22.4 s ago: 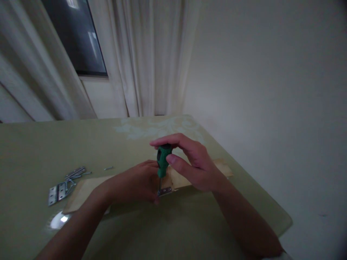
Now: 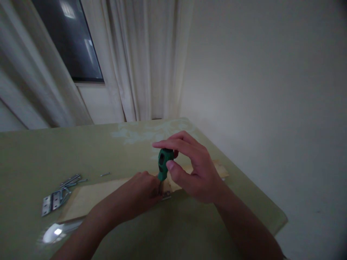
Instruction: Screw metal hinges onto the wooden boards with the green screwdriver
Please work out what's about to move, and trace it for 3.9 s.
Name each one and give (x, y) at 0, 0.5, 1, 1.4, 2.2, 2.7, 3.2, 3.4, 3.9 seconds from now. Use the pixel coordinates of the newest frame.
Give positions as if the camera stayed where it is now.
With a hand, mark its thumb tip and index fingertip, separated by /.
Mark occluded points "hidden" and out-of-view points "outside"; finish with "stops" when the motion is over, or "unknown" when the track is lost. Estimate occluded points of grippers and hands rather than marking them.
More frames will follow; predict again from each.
green screwdriver: (164, 168) (164, 170) (166, 166) (173, 165) (167, 164) stops
right hand: (165, 162)/(152, 147) (164, 167)/(151, 152) (169, 164)/(165, 136) (175, 157)/(177, 129) (165, 158)/(161, 138) (166, 159)/(162, 137) (167, 157)/(167, 135) (170, 155)/(172, 133) (167, 157)/(170, 136)

